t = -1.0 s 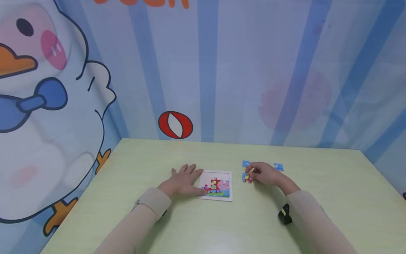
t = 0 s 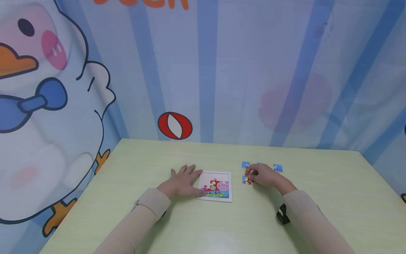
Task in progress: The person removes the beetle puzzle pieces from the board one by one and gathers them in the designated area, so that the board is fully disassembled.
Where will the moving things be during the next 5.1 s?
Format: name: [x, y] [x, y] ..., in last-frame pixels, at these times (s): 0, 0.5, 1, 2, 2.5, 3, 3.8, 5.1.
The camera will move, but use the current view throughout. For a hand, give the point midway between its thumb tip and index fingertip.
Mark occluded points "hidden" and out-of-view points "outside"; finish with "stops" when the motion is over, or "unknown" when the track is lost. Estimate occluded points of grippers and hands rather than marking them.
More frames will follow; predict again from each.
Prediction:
right hand: [243, 173] [234, 167] [220, 169] [213, 178] [214, 179] [214, 180] [214, 179] [218, 174]

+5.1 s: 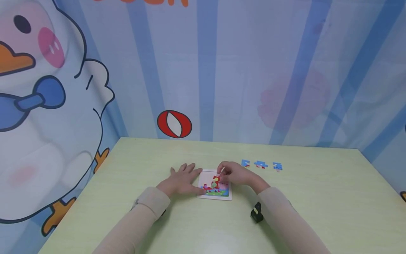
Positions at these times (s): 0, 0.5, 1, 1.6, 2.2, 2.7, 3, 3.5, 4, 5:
red and yellow puzzle piece: [216, 180] [227, 177] [249, 173] [260, 177] [264, 178] stops
right hand: [218, 173] [229, 170] [248, 168] [258, 170] [260, 171] [260, 171] [259, 170] [254, 165] [241, 165] [218, 176]

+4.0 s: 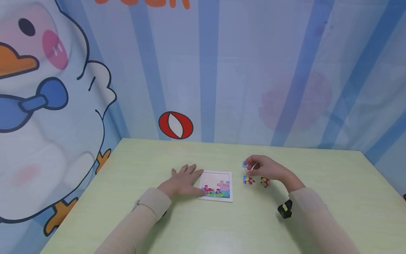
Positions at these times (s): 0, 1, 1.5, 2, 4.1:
right hand: [242, 166] [219, 177] stops

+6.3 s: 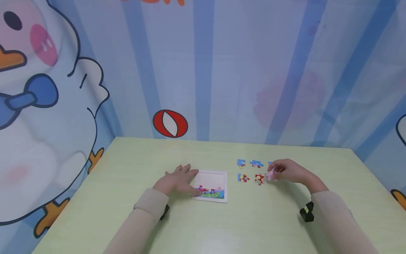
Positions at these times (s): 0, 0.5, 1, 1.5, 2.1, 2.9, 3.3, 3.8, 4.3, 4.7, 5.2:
right hand: [265, 171] [271, 173] [268, 174] [267, 174] [265, 169] [240, 165] [222, 173] [206, 181] [200, 185] stops

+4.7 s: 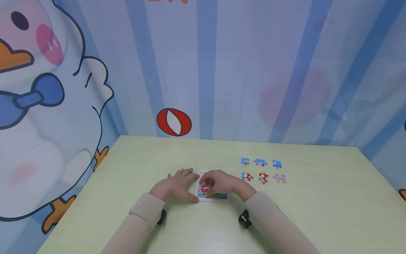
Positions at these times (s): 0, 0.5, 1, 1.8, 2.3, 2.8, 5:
blue, green and magenta corner puzzle piece: [203, 191] [203, 191] [203, 191] [203, 190] [203, 190] [206, 191] [248, 194]
right hand: [202, 185] [203, 187] [204, 187] [203, 186] [202, 184] [205, 183] [244, 188]

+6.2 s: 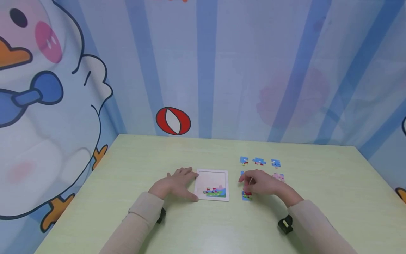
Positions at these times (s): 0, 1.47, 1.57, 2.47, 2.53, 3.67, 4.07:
right hand: [238, 181] [211, 183] [211, 183] [210, 187] stops

